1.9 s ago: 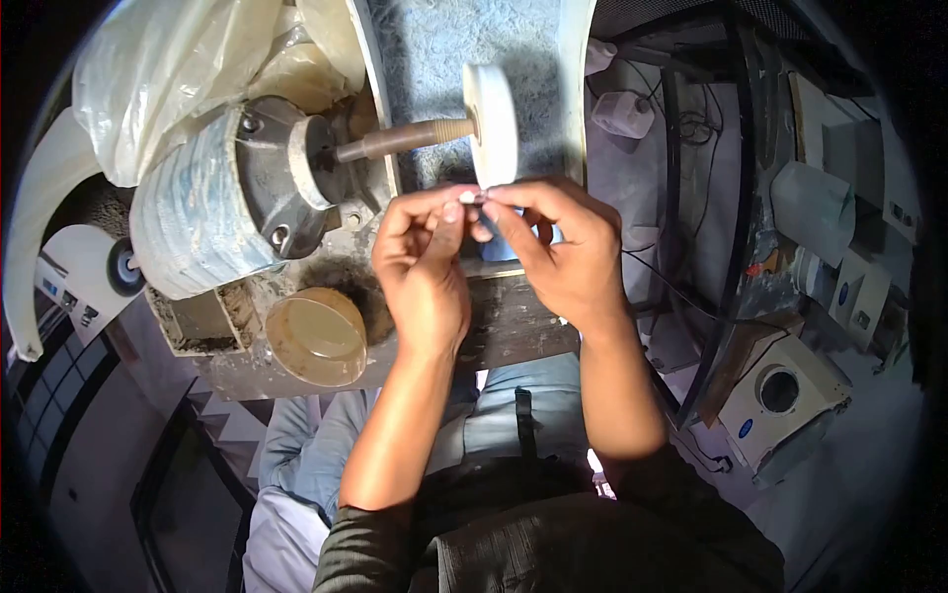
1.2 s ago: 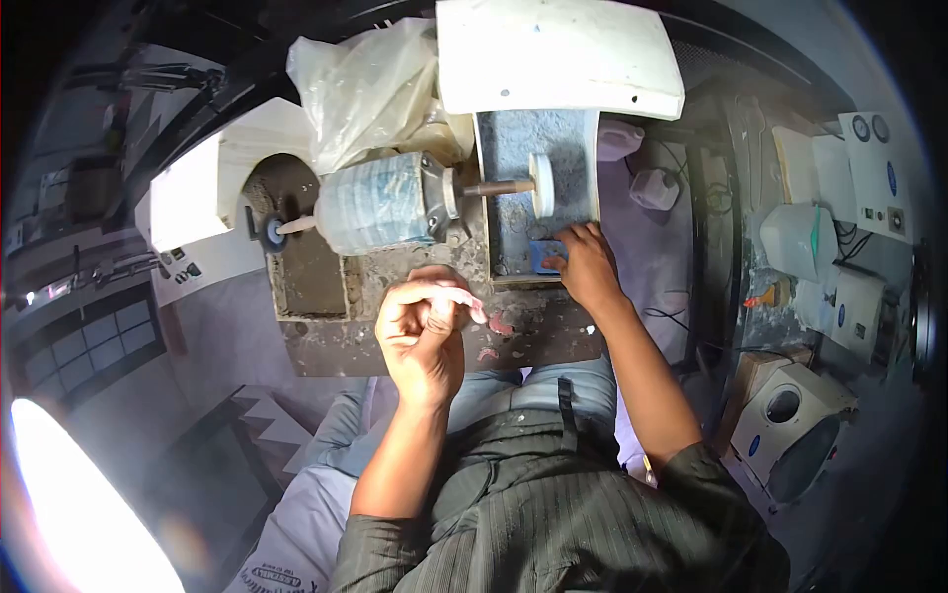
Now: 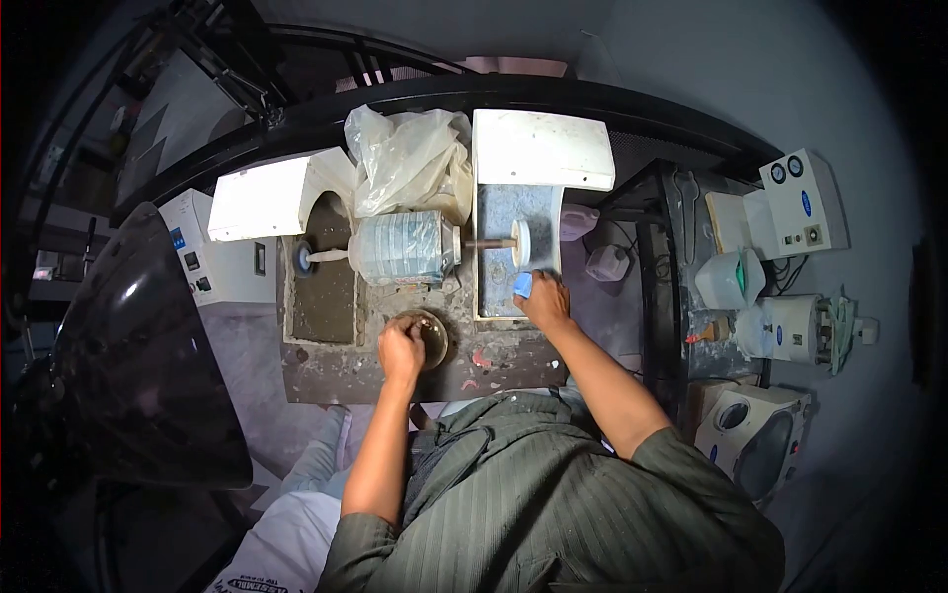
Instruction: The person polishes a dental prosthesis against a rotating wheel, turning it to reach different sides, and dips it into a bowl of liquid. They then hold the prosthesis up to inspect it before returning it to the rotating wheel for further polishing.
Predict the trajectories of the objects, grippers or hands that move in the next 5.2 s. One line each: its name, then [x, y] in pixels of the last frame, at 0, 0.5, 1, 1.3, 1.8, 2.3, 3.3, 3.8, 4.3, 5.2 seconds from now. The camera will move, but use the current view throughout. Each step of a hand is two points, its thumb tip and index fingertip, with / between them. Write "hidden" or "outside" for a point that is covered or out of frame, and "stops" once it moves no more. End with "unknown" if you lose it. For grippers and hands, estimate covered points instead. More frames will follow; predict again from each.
pink dental prosthesis: [415, 326] [454, 311] [424, 325] [459, 304] [514, 270] stops
blue polishing compound block: [523, 285] [526, 271] [528, 275] [526, 288] [531, 306] stops
left hand: [415, 325]/[416, 320] [447, 313]/[452, 307] [424, 326]/[426, 321] [422, 332]/[420, 329] [507, 270]/[509, 271] [513, 272]/[512, 268] [510, 267]/[513, 265] stops
right hand: [518, 300]/[533, 282] [510, 272]/[535, 274] [513, 281]/[537, 271] [523, 307]/[520, 283] [520, 275]/[516, 276] [530, 271]/[528, 273] [525, 268]/[524, 273] stops

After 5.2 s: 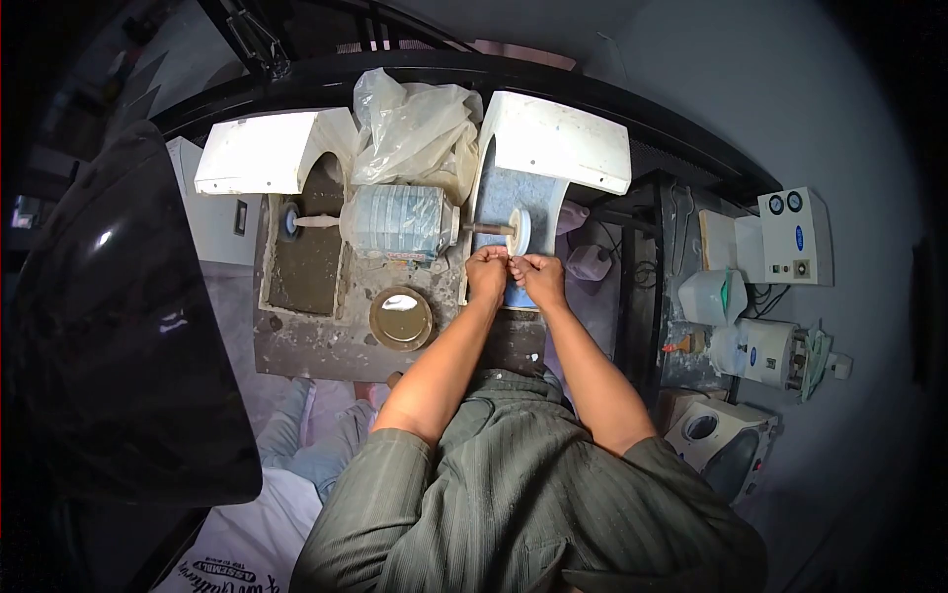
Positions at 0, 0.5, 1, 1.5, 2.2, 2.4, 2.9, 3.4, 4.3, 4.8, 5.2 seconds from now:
left hand: [502, 249]/[504, 248] [500, 252]/[502, 251] [508, 264]/[510, 260] [512, 266]/[514, 262] [513, 265]/[513, 261] [511, 266]/[513, 262] [511, 265]/[511, 262] [515, 267]/[515, 264] [501, 257]/[504, 253] stops

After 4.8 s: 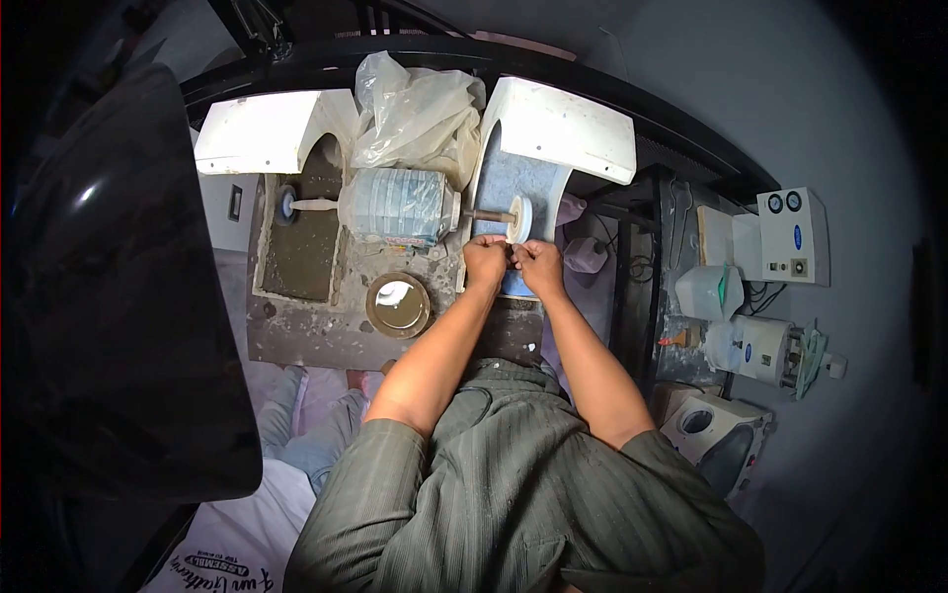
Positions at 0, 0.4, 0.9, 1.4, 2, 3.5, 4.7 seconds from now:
pink dental prosthesis: [510, 243] [509, 245] [514, 248] [513, 248] [520, 225] [537, 219] [510, 245]
left hand: [503, 243]/[504, 238] [502, 241]/[504, 239] [506, 246]/[506, 242] [505, 246]/[505, 243] [510, 221]/[512, 218] [527, 219]/[529, 209] [504, 240]/[502, 241]
right hand: [515, 247]/[514, 254] [517, 250]/[516, 252] [523, 249]/[520, 251] [524, 249]/[522, 251] [534, 238]/[532, 233] [543, 233]/[543, 227] [508, 247]/[508, 247]

